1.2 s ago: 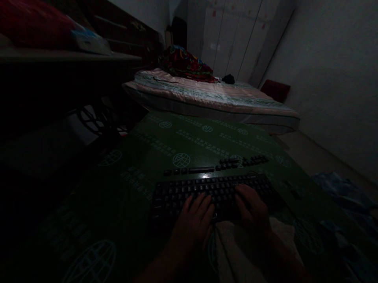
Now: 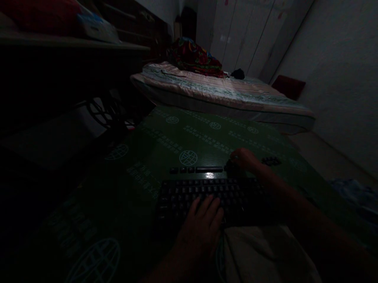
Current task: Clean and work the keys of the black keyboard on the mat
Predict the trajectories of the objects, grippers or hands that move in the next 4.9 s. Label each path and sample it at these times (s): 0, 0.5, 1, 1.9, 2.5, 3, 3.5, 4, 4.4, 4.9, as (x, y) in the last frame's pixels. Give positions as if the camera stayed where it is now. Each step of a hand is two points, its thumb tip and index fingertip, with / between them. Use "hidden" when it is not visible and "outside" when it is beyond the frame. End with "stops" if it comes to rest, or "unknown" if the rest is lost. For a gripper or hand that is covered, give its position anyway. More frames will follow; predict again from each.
small black keycap: hidden (229, 162) (229, 161) (234, 184) (231, 191) (231, 192) (230, 192) (230, 191) (230, 192) hidden
right hand: (233, 161)/(230, 159) (234, 162)/(231, 163) (232, 162)/(231, 162) (241, 196)/(236, 195) (237, 206)/(234, 207) (237, 205)/(234, 208) (236, 206)/(234, 209) (236, 206)/(234, 208) (236, 205)/(233, 210) (239, 211)/(233, 210)

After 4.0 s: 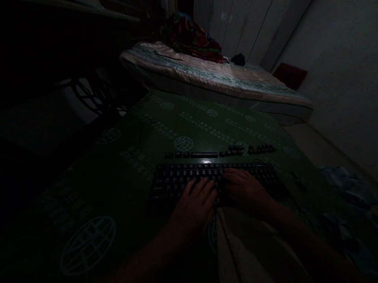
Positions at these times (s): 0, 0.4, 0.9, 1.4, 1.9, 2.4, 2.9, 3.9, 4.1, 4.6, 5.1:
left hand: (214, 208)/(218, 194) (214, 208)/(218, 194) (213, 208)/(218, 194) (214, 208)/(218, 194) (213, 207)/(217, 193) (213, 206)/(217, 193) (212, 205)/(216, 193) (211, 205)/(221, 193) (212, 205)/(220, 194) (215, 203)/(222, 192) (218, 207)/(226, 193)
right hand: (228, 188)/(226, 191) (228, 188)/(225, 192) (231, 193)/(225, 192) (226, 201)/(223, 194) (227, 201)/(226, 193) (241, 188)/(238, 179) (244, 184)/(240, 177) stops

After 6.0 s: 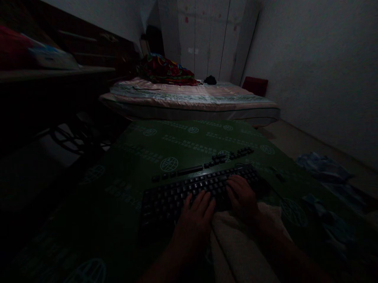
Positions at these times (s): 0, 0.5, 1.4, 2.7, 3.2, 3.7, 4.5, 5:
small black keycap: hidden hidden hidden hidden hidden (212, 154) (216, 184) (216, 184)
left hand: (212, 216)/(215, 202) (211, 217)/(215, 203) (213, 219)/(215, 204) (218, 223)/(215, 205) stops
right hand: (229, 188)/(224, 183) (230, 187)/(226, 182) (238, 182)/(233, 179) (217, 158)/(217, 159) (216, 159)/(215, 160) (214, 157)/(213, 156) (223, 196)/(220, 198) (222, 198)/(221, 199)

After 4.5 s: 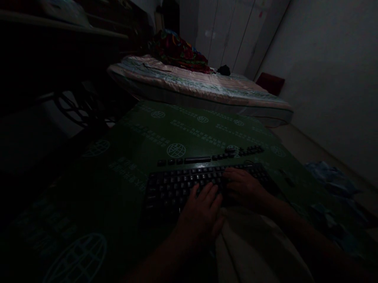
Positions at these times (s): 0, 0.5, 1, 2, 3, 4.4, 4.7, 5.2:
left hand: (225, 216)/(223, 198) (225, 216)/(223, 198) (225, 217)/(223, 197) (225, 215)/(223, 197) (224, 214)/(223, 195) (229, 208)/(226, 191) stops
right hand: (229, 190)/(226, 191) (227, 192)/(226, 193) (227, 191)/(227, 194) (225, 202)/(224, 194) (240, 187)/(235, 183) (243, 180)/(238, 179) stops

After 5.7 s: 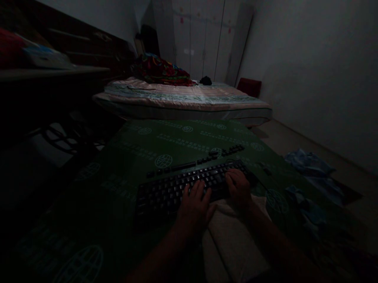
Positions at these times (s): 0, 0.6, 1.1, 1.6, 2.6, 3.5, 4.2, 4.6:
small black keycap: hidden hidden hidden hidden (211, 150) (220, 182) stops
right hand: (227, 175)/(223, 176) (228, 176)/(224, 177) (217, 157)/(216, 158) (218, 152)/(212, 153) (215, 151)/(213, 153) (226, 188)/(220, 186) (223, 190)/(222, 191) (222, 190)/(221, 190)

